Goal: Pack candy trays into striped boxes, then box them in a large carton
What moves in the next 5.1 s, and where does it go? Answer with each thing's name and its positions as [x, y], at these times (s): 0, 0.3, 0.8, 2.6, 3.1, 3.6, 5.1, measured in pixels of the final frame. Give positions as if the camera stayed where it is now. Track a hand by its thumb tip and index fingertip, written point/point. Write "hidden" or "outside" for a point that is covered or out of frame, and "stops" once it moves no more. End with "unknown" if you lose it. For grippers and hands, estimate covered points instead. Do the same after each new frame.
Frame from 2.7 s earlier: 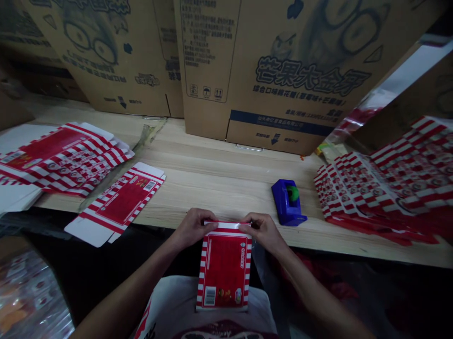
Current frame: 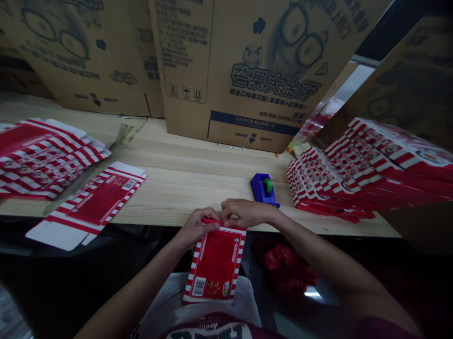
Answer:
left hand: [222, 225]/[219, 224] [221, 225]/[218, 224] [222, 238]/[224, 227] [195, 219]/[193, 223] [195, 223]/[196, 221] [175, 240]/[174, 239] unknown

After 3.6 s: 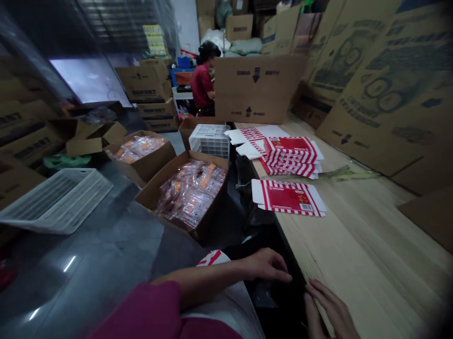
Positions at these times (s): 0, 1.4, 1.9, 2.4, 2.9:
right hand: [308, 297]/[308, 286] [199, 205]/[202, 196] [198, 208]/[201, 198] [198, 206]/[202, 198] [198, 196]/[201, 187]

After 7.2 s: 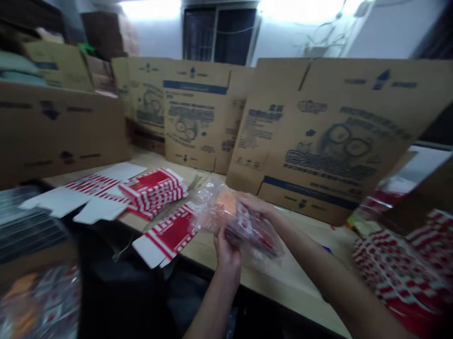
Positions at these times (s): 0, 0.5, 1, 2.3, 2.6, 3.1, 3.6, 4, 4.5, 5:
red and white striped box: [170, 234] [170, 234] [170, 234] [185, 243] [188, 244] [215, 239] [228, 283] [200, 295] [214, 287] [222, 293]
bunch of wrapped candy trays: [237, 221] [267, 212] [272, 221] [273, 216] stops
single wrapped candy tray: hidden hidden [270, 243] [273, 255] stops
right hand: [232, 194]/[228, 198] [260, 195]/[258, 197] [264, 225]/[261, 227] [215, 234]/[217, 226] [209, 225]/[213, 226] [226, 258]/[224, 239] [249, 295]/[244, 264] [240, 316]/[224, 275] [240, 269]/[238, 274] [246, 248]/[245, 257]

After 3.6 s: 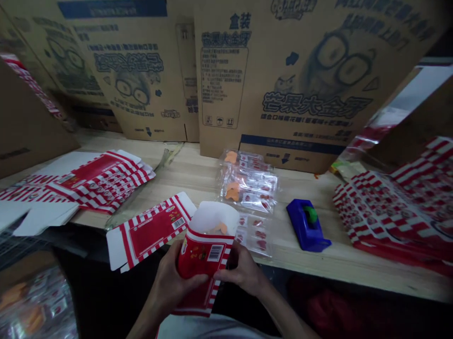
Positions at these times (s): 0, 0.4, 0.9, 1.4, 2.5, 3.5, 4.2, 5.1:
red and white striped box: [203, 259] [175, 276] [191, 264] [199, 268] [226, 294] [228, 304] stops
left hand: [206, 272]/[194, 242] [177, 273]/[167, 259] [176, 252]/[180, 255] [191, 268]/[191, 266] [210, 241]/[209, 241] [216, 240]/[219, 252] [220, 250]/[227, 244] [219, 251]/[225, 250]
right hand: [212, 278]/[211, 243] [195, 309]/[186, 263] [206, 251]/[207, 252] [214, 225]/[215, 233] [247, 246]/[247, 232] [245, 248]/[244, 258] [244, 250]/[232, 249] [250, 260]/[244, 256]

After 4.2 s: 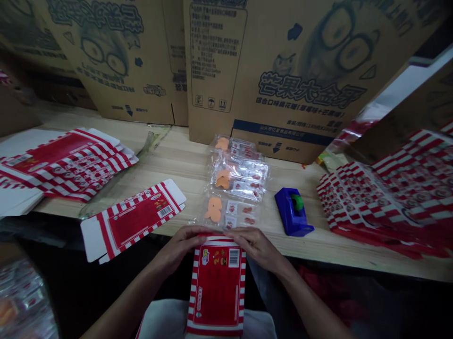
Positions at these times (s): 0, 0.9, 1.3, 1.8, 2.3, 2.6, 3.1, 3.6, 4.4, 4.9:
red and white striped box: [218, 284] [219, 286] [221, 288] [210, 266] [194, 265] [198, 268] [199, 267] [190, 283] [162, 221] [154, 203]
left hand: [208, 238]/[215, 232] [207, 239]/[213, 238] [211, 245]/[215, 242] [197, 216]/[194, 212] [197, 213]/[194, 210] [210, 218]/[211, 218] [224, 223]/[225, 225] [228, 242]/[227, 244] [125, 206]/[121, 202] [160, 220]/[155, 183]
right hand: [232, 238]/[221, 237] [237, 247]/[232, 243] [238, 244]/[236, 244] [316, 226]/[314, 224] [306, 218]/[306, 222] [311, 234]/[310, 237] [293, 238]/[291, 243] [228, 255]/[235, 256] [222, 204]/[221, 204] [224, 196]/[222, 197]

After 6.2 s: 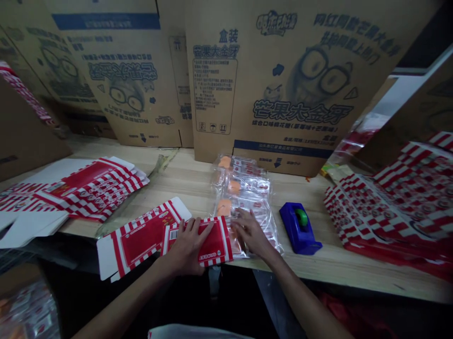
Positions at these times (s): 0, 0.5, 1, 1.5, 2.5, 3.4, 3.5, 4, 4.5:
red and white striped box: [198, 241] [206, 247] [221, 298] [227, 313] [221, 315] [224, 311] [226, 311] [229, 312] [231, 316]
left hand: [201, 265]/[212, 223] [212, 268]/[217, 226] [214, 268]/[200, 237] [220, 280]/[216, 260] [212, 261]/[212, 263] [220, 264]/[223, 264] [223, 264]/[225, 265] stops
right hand: [239, 224]/[232, 219] [240, 248]/[242, 235] [241, 263]/[249, 240] [243, 271]/[245, 265] [235, 260]/[235, 260] [262, 260]/[261, 250] [284, 251]/[284, 242] [312, 235]/[314, 240] unknown

